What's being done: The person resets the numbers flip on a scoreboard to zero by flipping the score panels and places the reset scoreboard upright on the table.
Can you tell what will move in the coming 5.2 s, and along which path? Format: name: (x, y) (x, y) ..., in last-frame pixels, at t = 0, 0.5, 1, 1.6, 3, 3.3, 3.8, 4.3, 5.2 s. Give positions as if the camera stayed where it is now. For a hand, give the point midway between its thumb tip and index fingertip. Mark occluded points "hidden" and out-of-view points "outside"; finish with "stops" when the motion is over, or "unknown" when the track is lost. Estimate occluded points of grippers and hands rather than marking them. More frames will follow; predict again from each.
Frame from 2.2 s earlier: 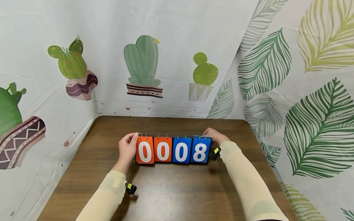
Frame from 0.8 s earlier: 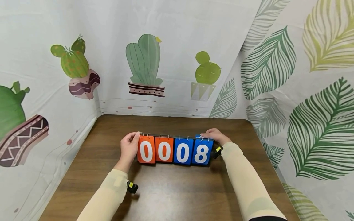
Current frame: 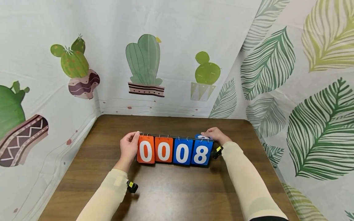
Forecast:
blue number card with 7 and 8 faces: (202, 137) (203, 136) (205, 131) (206, 126) (204, 132) (205, 128) (205, 123) (205, 124) (205, 147)
right hand: (200, 135) (201, 135) (203, 127) (203, 119) (200, 128) (202, 122) (203, 112) (201, 114) (199, 154)

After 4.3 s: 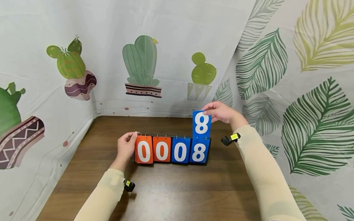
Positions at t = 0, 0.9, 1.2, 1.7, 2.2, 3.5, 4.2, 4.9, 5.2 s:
blue number card with 7 and 8 faces: (202, 123) (202, 146) (201, 150) stops
right hand: (198, 113) (196, 153) (193, 161) (191, 163) (189, 162) (203, 127) (195, 139) stops

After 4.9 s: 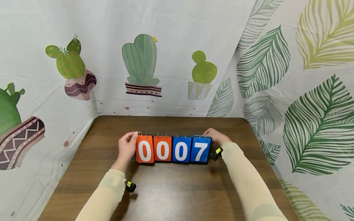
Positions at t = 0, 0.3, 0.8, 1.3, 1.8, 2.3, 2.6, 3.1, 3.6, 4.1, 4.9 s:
blue number card with 6 and 7 faces: hidden hidden hidden hidden (199, 136) (200, 136) (202, 132) (204, 125) (205, 121) (205, 123) (200, 143)
right hand: (198, 139) (198, 139) (198, 138) (197, 139) (196, 136) (196, 135) (199, 129) (202, 115) (204, 110) (204, 115) (197, 148)

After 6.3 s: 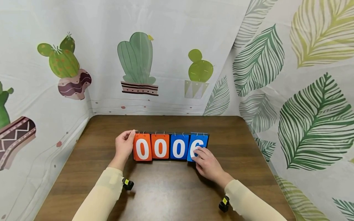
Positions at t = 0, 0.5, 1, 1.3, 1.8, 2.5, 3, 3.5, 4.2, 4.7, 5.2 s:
blue number card with 5 and 6 faces: hidden hidden hidden hidden hidden hidden hidden (201, 132) (199, 124) (199, 120) (202, 122)
right hand: (190, 162) (198, 136) (203, 111) (197, 123) (195, 136) (193, 134) (195, 136) (195, 133) (198, 119) (199, 110) (201, 112)

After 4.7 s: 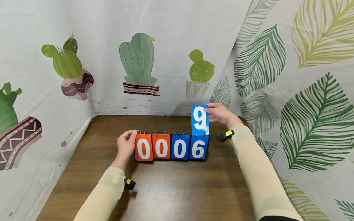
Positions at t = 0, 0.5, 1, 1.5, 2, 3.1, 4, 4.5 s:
blue number card with 5 and 6 faces: (200, 120) (203, 122) (205, 131) (201, 144) (200, 148) stops
right hand: (200, 110) (202, 112) (200, 132) (195, 150) (191, 158) (187, 158) (196, 121) (194, 136)

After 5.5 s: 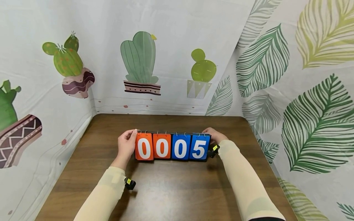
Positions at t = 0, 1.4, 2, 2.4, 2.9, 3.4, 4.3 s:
blue number card with 4 and 5 faces: hidden hidden (203, 133) (201, 130) (201, 123) (201, 121) (205, 133)
right hand: (198, 135) (198, 138) (198, 135) (200, 126) (204, 116) (204, 113) (199, 135)

